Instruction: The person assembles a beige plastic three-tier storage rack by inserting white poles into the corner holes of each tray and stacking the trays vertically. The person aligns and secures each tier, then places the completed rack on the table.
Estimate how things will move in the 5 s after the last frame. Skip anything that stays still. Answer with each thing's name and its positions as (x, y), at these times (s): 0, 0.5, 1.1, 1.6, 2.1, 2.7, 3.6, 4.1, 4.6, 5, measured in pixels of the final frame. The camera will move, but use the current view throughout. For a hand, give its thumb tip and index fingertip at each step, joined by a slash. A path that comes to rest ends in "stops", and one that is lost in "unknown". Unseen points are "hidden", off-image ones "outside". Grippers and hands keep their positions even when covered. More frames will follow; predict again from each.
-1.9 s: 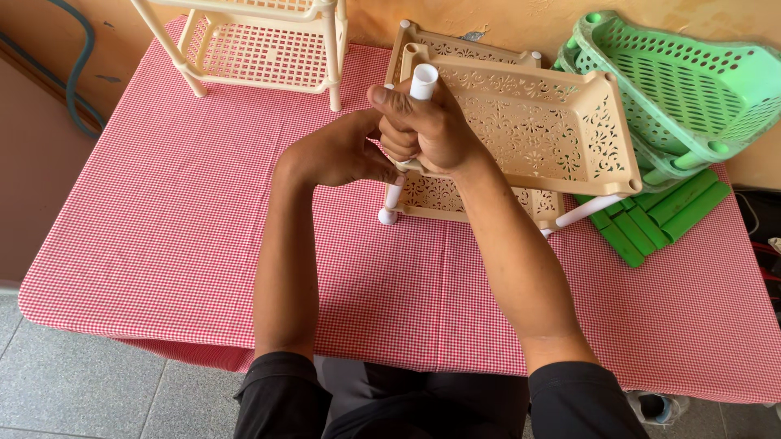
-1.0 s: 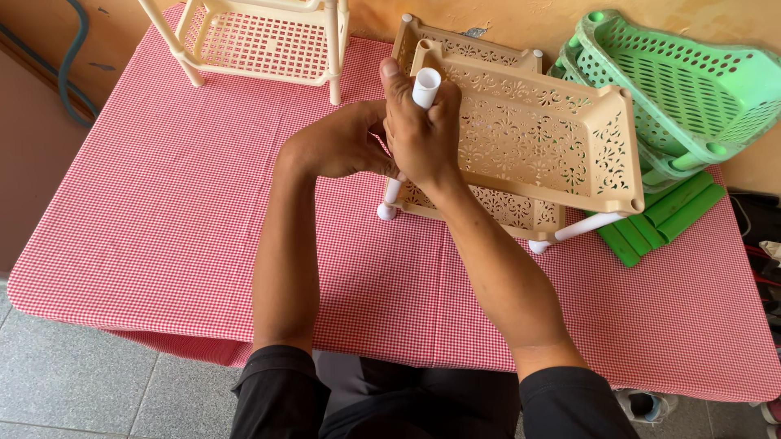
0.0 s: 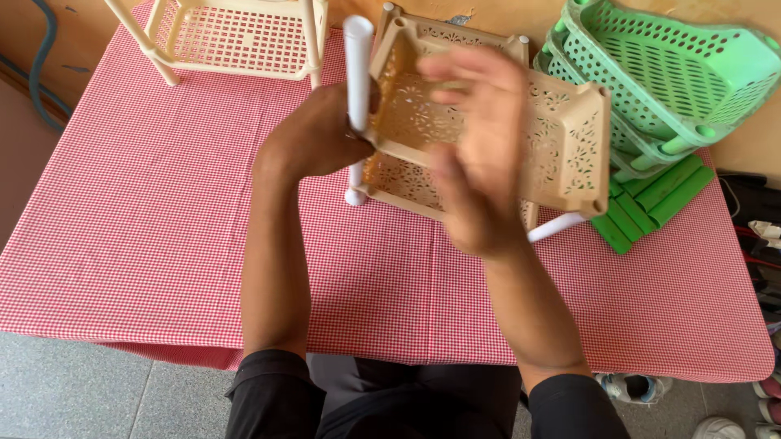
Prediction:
beige two-tier plastic rack: (470, 140) (381, 148) (380, 146) (380, 147) (381, 145) (391, 138) stops
white plastic pole: (358, 76) (203, 49) (199, 48) (200, 49) (200, 50) (227, 35) stops
white plastic pole: hidden hidden hidden hidden hidden (660, 68) (585, 79) (573, 80) stops
left hand: (365, 147)/(371, 123) (261, 133)/(266, 100) (262, 133)/(263, 98) (264, 133)/(264, 102) (266, 134)/(264, 100) (280, 113)/(279, 69) (281, 117)/(282, 74) (280, 115)/(281, 75) (275, 118)/(270, 90) (277, 117)/(271, 92)
right hand: (432, 148)/(459, 62) (558, 104)/(553, 111) (506, 138)/(529, 126) (507, 136)/(522, 134) (504, 145)/(516, 127) (737, 54)/(669, 53) (616, 33)/(590, 93) (595, 51)/(581, 98) (569, 45)/(575, 95) (570, 31)/(562, 81)

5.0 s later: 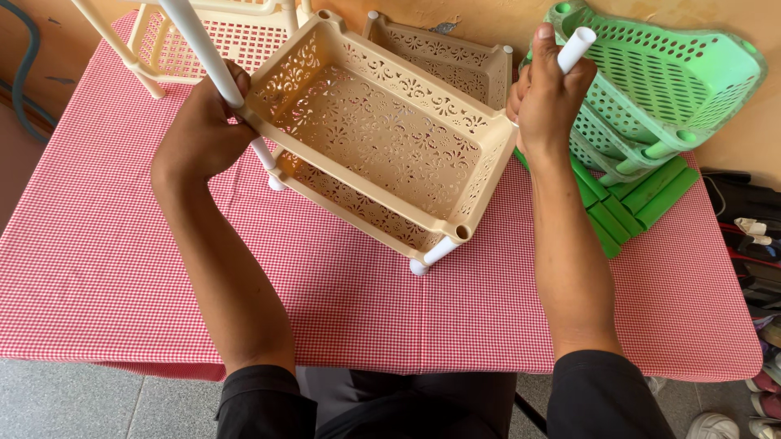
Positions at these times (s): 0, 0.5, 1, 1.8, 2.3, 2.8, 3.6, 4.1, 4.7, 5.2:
beige two-tier plastic rack: (376, 144) (379, 139) (357, 144) (367, 140) (385, 142) stops
white plastic pole: (205, 49) (207, 45) (136, 42) (151, 37) (210, 42) (217, 47) (219, 51) (216, 53) stops
white plastic pole: (552, 76) (560, 69) (525, 37) (542, 41) (563, 64) (561, 73) (564, 74) (563, 76) (563, 79) (562, 63)
white plastic pole: hidden hidden hidden hidden (640, 68) (552, 192) (511, 202) (500, 206) (505, 211) (532, 198)
left hand: (262, 124)/(255, 99) (258, 112)/(256, 89) (220, 110)/(203, 93) (232, 107)/(218, 93) (260, 117)/(256, 93) (266, 122)/(262, 99) (265, 122)/(263, 98) (266, 119)/(263, 99) (266, 121)/(261, 102) (268, 130)/(262, 101)
right hand: (547, 26)/(542, 77) (641, 27)/(551, 52) (460, 99)/(455, 105) (450, 119)/(447, 116) (704, 51)/(663, 46) (615, 172)/(574, 208) (538, 207)/(533, 217) (545, 201)/(545, 214) (512, 198)/(536, 220) (536, 177)/(554, 203)

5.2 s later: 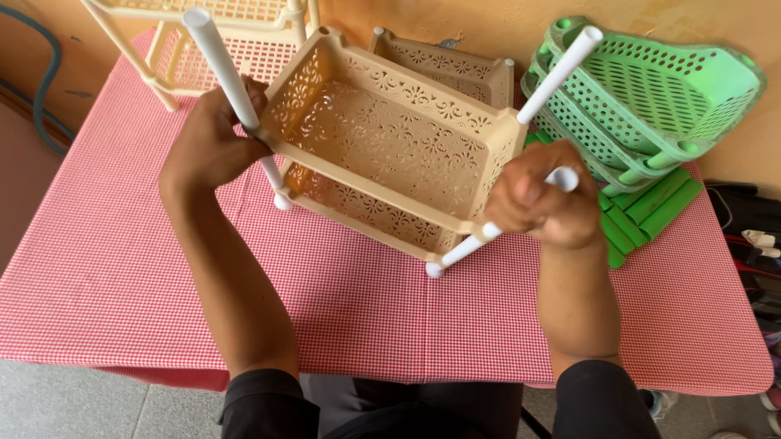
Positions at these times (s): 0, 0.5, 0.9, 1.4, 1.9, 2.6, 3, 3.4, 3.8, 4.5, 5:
beige two-tier plastic rack: (388, 154) (447, 140) (463, 135) (453, 128) (445, 133) (448, 142) stops
white plastic pole: (226, 71) (323, 99) (365, 120) (337, 114) (327, 122) (330, 142) (331, 138) stops
white plastic pole: (559, 76) (597, 17) (597, 13) (590, 13) (584, 17) (581, 29) stops
white plastic pole: (530, 204) (631, 139) (646, 127) (612, 127) (595, 137) (596, 148) (595, 147) (593, 146) (595, 146) (602, 145) (601, 145)
white plastic pole: hidden hidden hidden hidden hidden hidden hidden hidden hidden (285, 126) (308, 26)
left hand: (275, 140)/(270, 113) (356, 178)/(348, 147) (382, 184)/(373, 155) (371, 179)/(366, 142) (288, 83)/(309, 81) (368, 120)/(373, 110) (370, 120)/(374, 113) (371, 121)/(373, 118) (366, 123)/(366, 122) (278, 137)/(279, 148) (307, 61)/(300, 25)
right hand: (533, 183)/(552, 209) (686, 66)/(664, 114) (683, 57)/(672, 99) (576, 125)/(576, 137) (565, 121)/(560, 142) (551, 150)/(551, 159) (549, 147)/(549, 156) (547, 146)/(548, 156) (550, 144)/(550, 156) (556, 139)/(555, 150) (556, 139)/(555, 151)

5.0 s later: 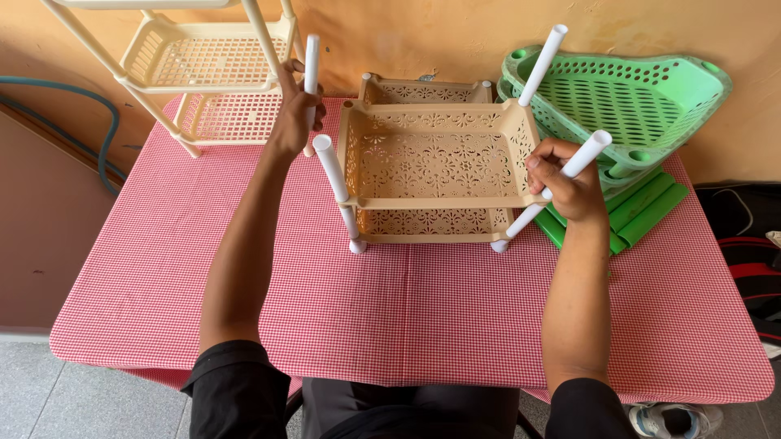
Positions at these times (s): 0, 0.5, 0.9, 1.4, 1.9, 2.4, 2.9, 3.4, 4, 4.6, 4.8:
white plastic pole: (332, 169) (329, 171) (336, 173) (338, 173) (335, 175) (333, 178) (333, 179) stops
white plastic pole: (311, 79) (319, 43) (322, 57) (341, 66) (345, 72) stops
left hand: (312, 108)/(305, 79) (316, 39)/(306, 21) outside/(316, 36) (330, 5)/(337, 39) (338, 15)/(342, 46) (340, 25)/(340, 54) (335, 25)/(338, 55) (329, 28)/(340, 56) stops
right hand: (532, 162)/(533, 172) (528, 164)/(532, 174) (533, 163)/(533, 174) (535, 162)/(537, 175) (531, 165)/(533, 178) (531, 167)/(531, 180) (531, 168)/(530, 179) (527, 177)/(530, 188) (531, 176)/(532, 187) (535, 167)/(535, 182) (535, 165)/(535, 183)

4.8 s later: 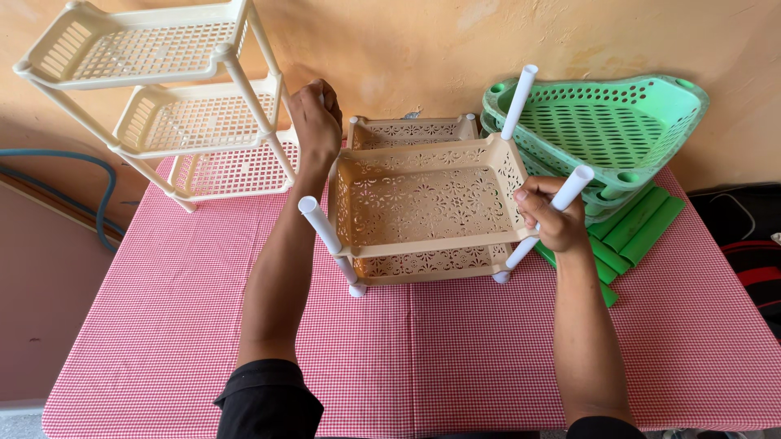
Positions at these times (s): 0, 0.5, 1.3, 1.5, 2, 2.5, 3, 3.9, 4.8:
beige two-tier plastic rack: (425, 209) (425, 209) (419, 209) (422, 206) (423, 182) (421, 140) (414, 130) (410, 132) (402, 104)
white plastic pole: (321, 226) (319, 224) (306, 219) (307, 215) (285, 224) (298, 129) (295, 164) (302, 192) (288, 211)
white plastic pole: (519, 102) (518, 103) (514, 108) (517, 103) (561, 72) (521, 232) (504, 228) (506, 231) hidden
white plastic pole: (564, 199) (560, 199) (552, 202) (556, 200) (581, 224) (549, 111) (523, 144) (528, 170) (503, 225)
white plastic pole: (325, 122) (323, 121) (319, 119) (319, 115) (295, 76) (329, 240) (336, 235) (339, 244) (338, 208)
left hand: (311, 82)/(323, 110) (310, 77)/(326, 109) (307, 202)/(322, 177) (317, 195)/(319, 181) (308, 169)/(311, 152) (326, 162)/(324, 147) (324, 171)/(317, 162) (324, 187)/(321, 165) (316, 171)/(312, 159)
right hand: (521, 194)/(524, 211) (519, 195)/(520, 209) (549, 210)/(527, 208) (576, 161)/(558, 163) (545, 193)/(539, 179) (518, 171)/(523, 160) (507, 173)/(511, 162) (506, 181)/(508, 150) (508, 182)/(506, 172)

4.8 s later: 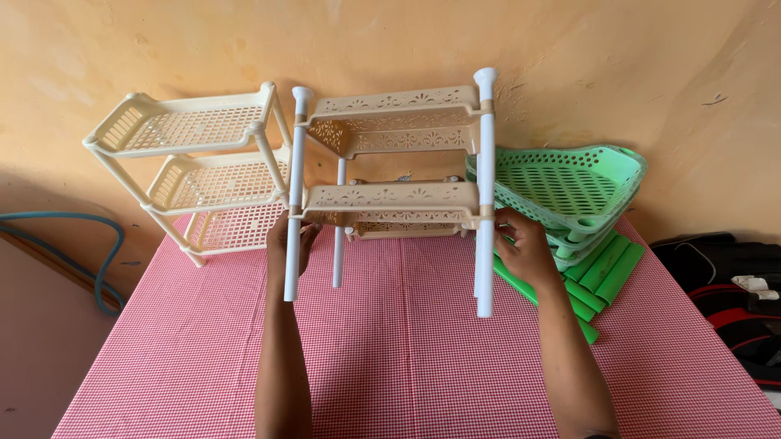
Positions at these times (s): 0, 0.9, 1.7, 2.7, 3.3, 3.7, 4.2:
beige two-tier plastic rack: (393, 168) (415, 174) (410, 211) (397, 236) (391, 238) (406, 229) (424, 236)
white plastic pole: (293, 259) (343, 244) (389, 133) (255, 149) (254, 161) (262, 156) (319, 191)
white plastic pole: hidden (473, 271) (539, 273) (500, 113) (473, 114) (488, 119) (496, 135)
white plastic pole: (484, 268) (536, 232) (543, 157) (521, 132) (400, 120) (522, 133) (557, 178)
white plastic pole: (338, 256) (328, 290) (392, 320) (321, 131) (335, 150) (316, 137) (330, 145)
left hand: (318, 225)/(316, 214) (327, 225)/(326, 211) (333, 260)/(342, 233) (295, 225)/(265, 190) (293, 229)/(257, 191) (311, 226)/(270, 190) (331, 248)/(324, 235)
right hand: (486, 231)/(483, 222) (486, 226)/(487, 213) (509, 227)/(501, 200) (564, 252)/(546, 205) (521, 297)/(507, 231) (518, 271)/(517, 211) (515, 269)/(523, 230)

